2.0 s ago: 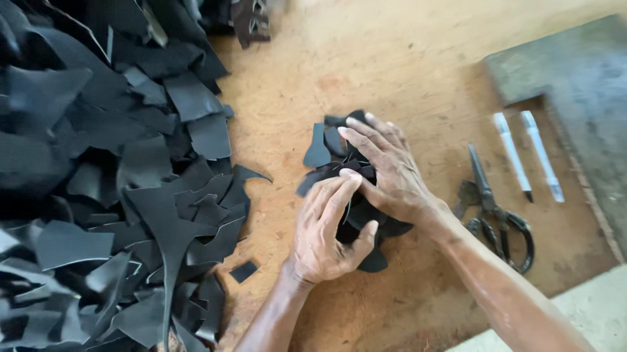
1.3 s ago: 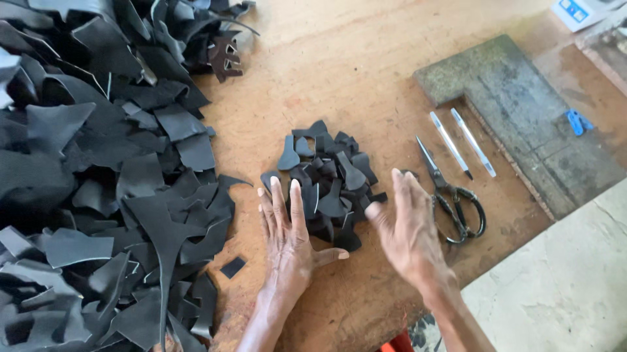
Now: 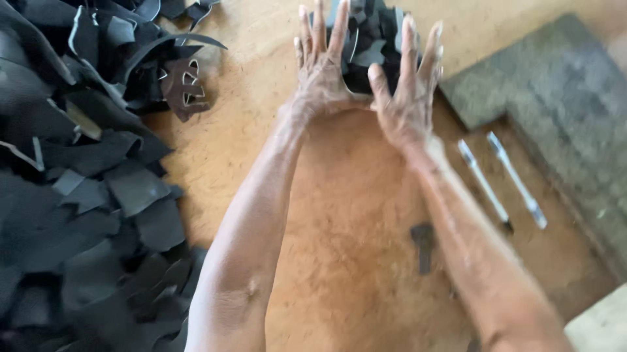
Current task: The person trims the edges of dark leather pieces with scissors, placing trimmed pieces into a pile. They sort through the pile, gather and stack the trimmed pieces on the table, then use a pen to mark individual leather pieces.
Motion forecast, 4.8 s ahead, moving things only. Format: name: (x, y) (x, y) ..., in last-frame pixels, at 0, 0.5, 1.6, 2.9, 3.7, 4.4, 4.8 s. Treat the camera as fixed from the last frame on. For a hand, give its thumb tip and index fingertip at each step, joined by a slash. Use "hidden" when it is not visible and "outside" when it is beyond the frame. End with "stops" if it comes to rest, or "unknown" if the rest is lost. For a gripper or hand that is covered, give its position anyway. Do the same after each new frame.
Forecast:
brown key-shaped template: (423, 244) hidden (366, 251) (367, 258) (367, 258) (354, 255) (356, 256)
pointed triangular leather scrap: hidden hidden hidden (209, 286) (265, 313) (285, 328) (285, 328)
left hand: (389, 105)/outside (369, 228)/(349, 157) (281, 301)/(235, 272) (217, 322)/(198, 307) (255, 326)/(244, 291) outside/(219, 334) (255, 324)/(241, 293)
right hand: (366, 61)/(407, 8) (390, 219)/(404, 189) (376, 223)/(373, 209) (242, 303)/(230, 284) (328, 340)/(329, 337) (362, 237)/(372, 216) (369, 235)/(382, 232)

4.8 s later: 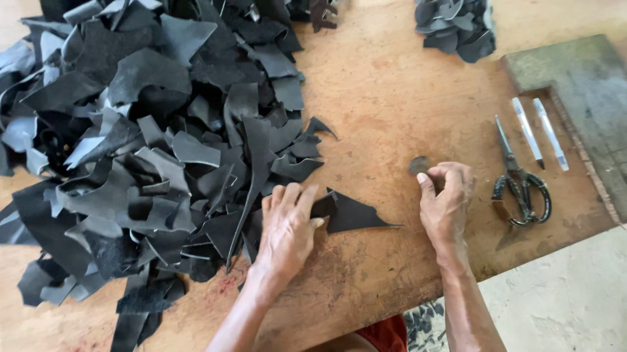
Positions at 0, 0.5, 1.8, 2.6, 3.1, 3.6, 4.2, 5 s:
brown key-shaped template: (422, 169) (424, 174) (359, 194) (382, 201) (376, 201) (365, 210) (372, 200) (389, 194)
pointed triangular leather scrap: (353, 214) (353, 214) (354, 166) (349, 77) stops
small oblong leather scrap: (321, 206) (320, 221) (372, 151) (368, 72) stops
long tapered leather scrap: (260, 147) (260, 147) (260, 147) (260, 147) (260, 147) (260, 147) (260, 147) (298, 100)
curved notched leather scrap: hidden hidden hidden (343, 199) (343, 199) (343, 199) (343, 199) (344, 147)
leather scrap with thin tail: hidden hidden hidden (263, 275) (263, 275) (263, 275) (306, 247) hidden
left hand: (318, 219)/(316, 187) (320, 213)/(325, 204) (277, 281)/(277, 249) (327, 214)/(331, 188) (265, 150)/(259, 138) (315, 212)/(313, 205) (309, 245)/(301, 236) (373, 204)/(361, 166)
right hand: (419, 176)/(433, 172) (420, 177)/(423, 179) (369, 194)/(367, 174) (382, 202)/(377, 198) (373, 208)/(374, 200) (371, 212)/(374, 206) (381, 207)/(382, 204) (394, 203)/(393, 200)

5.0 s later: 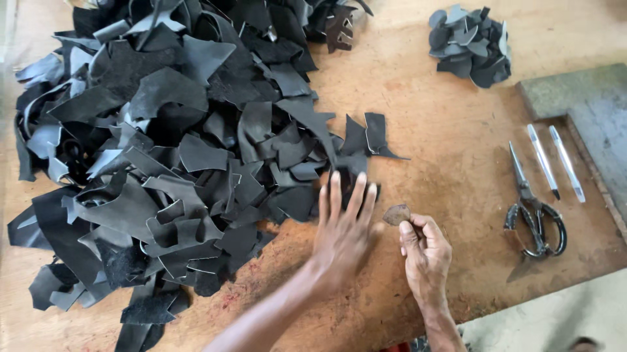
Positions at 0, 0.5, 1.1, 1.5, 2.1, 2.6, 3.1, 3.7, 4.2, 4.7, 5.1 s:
brown key-shaped template: (399, 216) (396, 216) (393, 213) (397, 213) (360, 251) (373, 252) (385, 259) (387, 173) (397, 162) (387, 163) (401, 154)
long tapered leather scrap: (312, 119) (298, 76) stops
curved notched leather scrap: (355, 166) (378, 153) (378, 153) (378, 153) (378, 153) (378, 153) (378, 153) hidden hidden hidden hidden
jagged black leather scrap: hidden hidden (294, 163) (336, 195) (339, 245) (353, 248) (369, 260) (349, 187) hidden hidden hidden
small squarish leather scrap: hidden hidden hidden (335, 237) (329, 219) (324, 205) (322, 206) (369, 161) (352, 104) (347, 114) (347, 114)
small lobed leather scrap: hidden hidden (334, 194) (334, 194) (334, 194) (334, 194) (334, 194) (372, 138) hidden hidden hidden
left hand: (381, 224)/(371, 186) (360, 162)/(360, 131) (285, 177)/(281, 175) (320, 212)/(324, 197) (324, 256)/(319, 229) (323, 212)/(315, 198) (359, 260)/(365, 252) (366, 239)/(357, 200) (361, 127)/(358, 96) (326, 121)/(326, 108) (336, 186)/(348, 174)
right hand: (403, 224)/(402, 221) (401, 223)/(401, 220) (398, 220)/(400, 218) (402, 219)/(404, 217) (369, 248)/(370, 229) (381, 257)/(389, 250) (396, 261)/(392, 246) (396, 181)/(396, 169) (402, 170)/(404, 165) (394, 171)/(396, 170) (406, 162)/(406, 162)

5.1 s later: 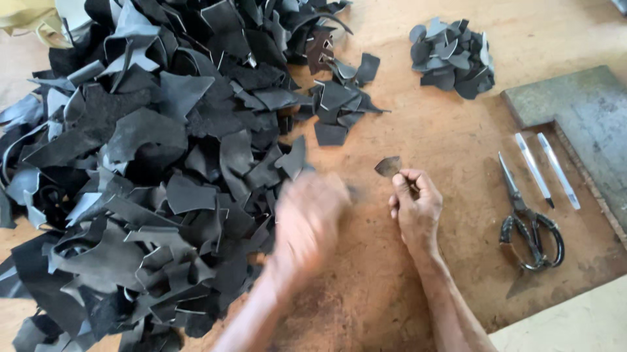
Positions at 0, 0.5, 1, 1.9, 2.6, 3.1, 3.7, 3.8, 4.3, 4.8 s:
brown key-shaped template: (391, 168) (388, 169) (367, 218) (406, 242) (447, 234) (360, 274) (353, 271) (351, 269) stops
white pen with black tip: (534, 170) (534, 170) (534, 170) (534, 170) (518, 173) (465, 201) (376, 272) (376, 269) stops
black leather piece with corner tab: (345, 194) (344, 221) (327, 237) (405, 245) (447, 236) (361, 279) (353, 273) stops
small spiky leather scrap: hidden (364, 238) (354, 201) (358, 141) stops
left hand: (326, 208)/(337, 195) (343, 236)/(325, 199) (311, 228)/(321, 216) (399, 241)/(394, 233) (434, 231)/(430, 215) (350, 275)/(344, 253) (339, 335)/(344, 303) (360, 337)/(357, 297) (378, 333)/(359, 287) (376, 333)/(357, 289)
right hand: (396, 176)/(396, 176) (396, 174)/(394, 171) (377, 213)/(370, 220) (421, 243)/(424, 237) (525, 198)/(530, 188) (472, 227)/(476, 224) (372, 279)/(375, 263) (372, 277)/(376, 259) (373, 271)/(375, 256) (371, 272)/(373, 256)

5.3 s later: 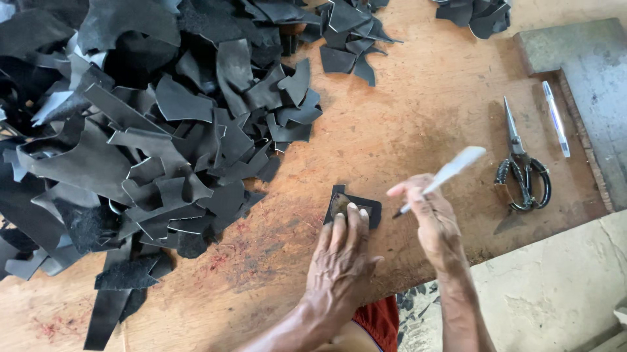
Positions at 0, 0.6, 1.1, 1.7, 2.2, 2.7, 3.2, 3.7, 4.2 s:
brown key-shaped template: (342, 205) (345, 205) (346, 206) (348, 207) (351, 206) stops
white pen with black tip: (441, 179) (390, 185) (391, 189) (383, 191) (376, 207) (375, 211) (370, 209) (380, 193) (384, 191)
left hand: (379, 259)/(359, 213) (391, 253)/(366, 214) (391, 256)/(370, 216) (387, 262)/(376, 220) (390, 273)/(383, 232) (389, 275)/(386, 235) (389, 278)/(389, 235) (390, 271)/(385, 233) (389, 269)/(380, 230)
right hand: (414, 192)/(395, 199) (359, 192)/(358, 188) (360, 196)/(357, 191) (356, 198)/(353, 194) (358, 220)/(355, 212) (360, 219)/(354, 212) (354, 218)/(349, 211) (354, 202)/(350, 196) (357, 195)/(353, 188)

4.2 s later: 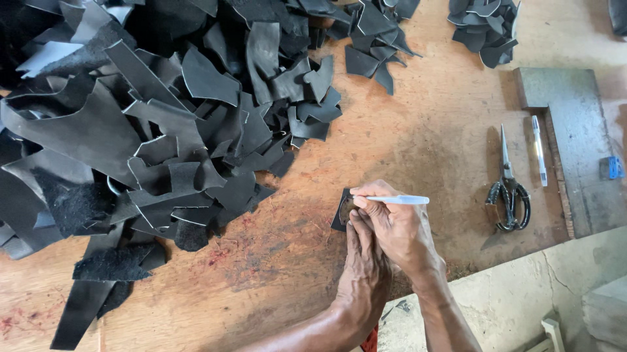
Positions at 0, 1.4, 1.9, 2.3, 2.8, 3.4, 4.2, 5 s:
brown key-shaped template: (348, 209) (347, 207) (344, 207) (345, 208) (345, 210) (349, 208) (360, 217) hidden
white pen with black tip: (392, 199) (401, 205) (387, 197) (400, 211) (410, 217) (416, 222) (416, 221) (396, 224)
black leather piece with corner tab: (344, 213) (351, 213) (347, 213) (349, 214) (350, 215) (354, 212) (360, 221) (349, 225)
left hand: (375, 275)/(369, 236) (379, 268)/(359, 222) (374, 265)/(357, 222) (374, 267)/(359, 222) (373, 266)/(357, 221) (345, 250)/(356, 219) (341, 212)/(354, 215) (342, 211)/(356, 214)
right hand: (359, 200)/(355, 192) (367, 205)/(363, 198) (358, 202)/(355, 194) (369, 211)/(365, 203) (380, 217)/(372, 211) (386, 218)/(384, 211) (381, 227)/(380, 220) (370, 222)/(366, 217)

